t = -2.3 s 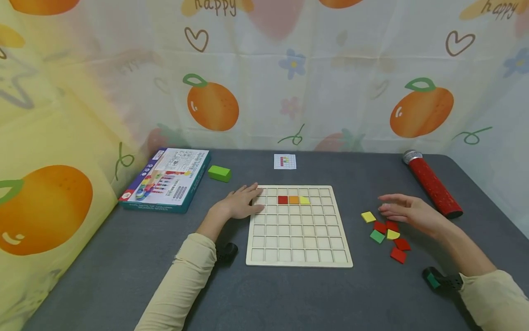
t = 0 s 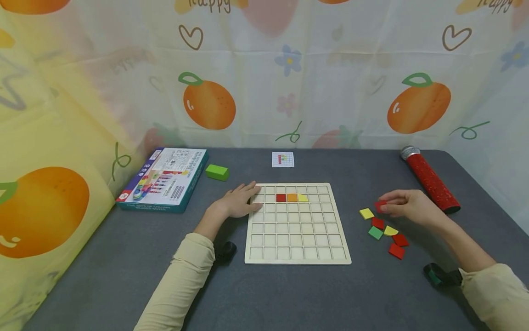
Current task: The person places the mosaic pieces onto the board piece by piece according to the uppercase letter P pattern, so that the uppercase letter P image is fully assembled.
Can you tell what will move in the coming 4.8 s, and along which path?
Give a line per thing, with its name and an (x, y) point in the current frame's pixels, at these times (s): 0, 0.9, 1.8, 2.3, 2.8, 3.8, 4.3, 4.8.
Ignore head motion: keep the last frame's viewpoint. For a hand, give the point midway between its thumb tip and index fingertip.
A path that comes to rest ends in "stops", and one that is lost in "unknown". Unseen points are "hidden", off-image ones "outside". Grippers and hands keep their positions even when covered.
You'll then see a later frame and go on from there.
red square tile: (381, 206) (356, 205) (325, 207) (312, 207) (302, 208) (290, 207) (286, 207) (282, 206)
right hand: (375, 205) (351, 204) (321, 204) (308, 205) (297, 206) (285, 204) (280, 204) (279, 204)

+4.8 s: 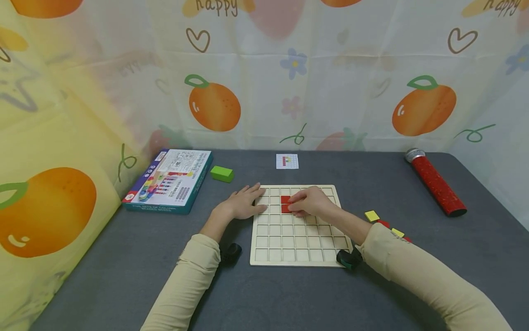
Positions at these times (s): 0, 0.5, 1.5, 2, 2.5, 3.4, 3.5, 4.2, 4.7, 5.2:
right hand: (283, 206) (284, 203) (318, 188) (339, 190) (354, 194) (373, 208) (375, 210) (374, 219) stops

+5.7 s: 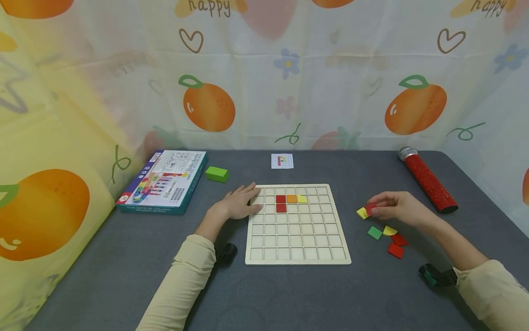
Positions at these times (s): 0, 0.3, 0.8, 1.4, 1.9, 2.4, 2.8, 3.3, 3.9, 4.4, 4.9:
red square tile: (371, 209) (366, 208) (352, 209) (335, 209) (320, 212) (306, 213) (297, 216) (291, 216) (287, 216) (285, 216) (282, 217)
right hand: (364, 208) (360, 207) (346, 208) (330, 208) (315, 211) (300, 212) (291, 215) (285, 215) (282, 215) stops

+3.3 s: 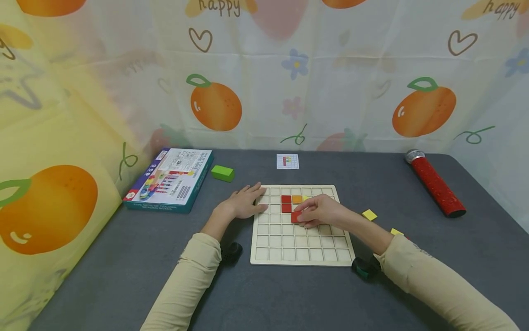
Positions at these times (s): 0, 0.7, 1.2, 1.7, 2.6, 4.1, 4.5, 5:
right hand: (291, 215) (287, 215) (285, 214) (283, 215) (297, 203) (369, 205) (386, 211) (394, 217)

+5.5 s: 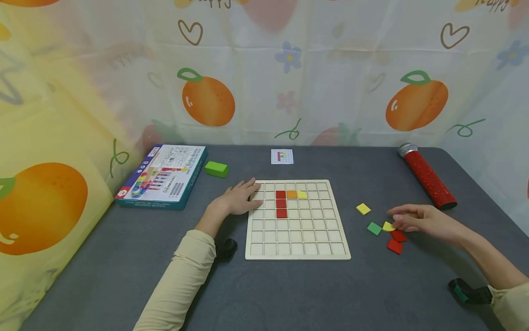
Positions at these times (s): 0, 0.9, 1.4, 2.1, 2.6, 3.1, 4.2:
red square tile: (398, 235) (399, 235) (398, 234) (400, 229) (395, 221) (380, 216) (341, 212)
right hand: (387, 214) (387, 230) (383, 231) (386, 224) (387, 215) (372, 211) (336, 210)

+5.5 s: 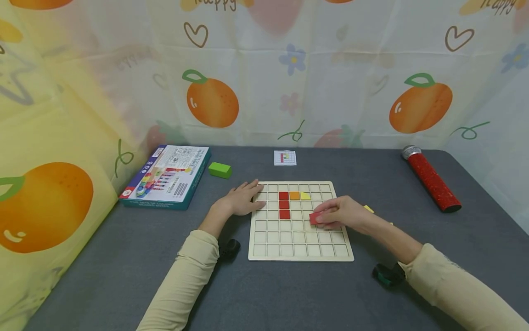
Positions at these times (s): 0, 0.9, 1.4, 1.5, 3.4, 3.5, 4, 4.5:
red square tile: (315, 219) (298, 223) (291, 224) (290, 224) (285, 225) stops
right hand: (310, 216) (293, 220) (286, 221) (284, 221) (286, 217) (290, 216) (319, 208) (343, 209)

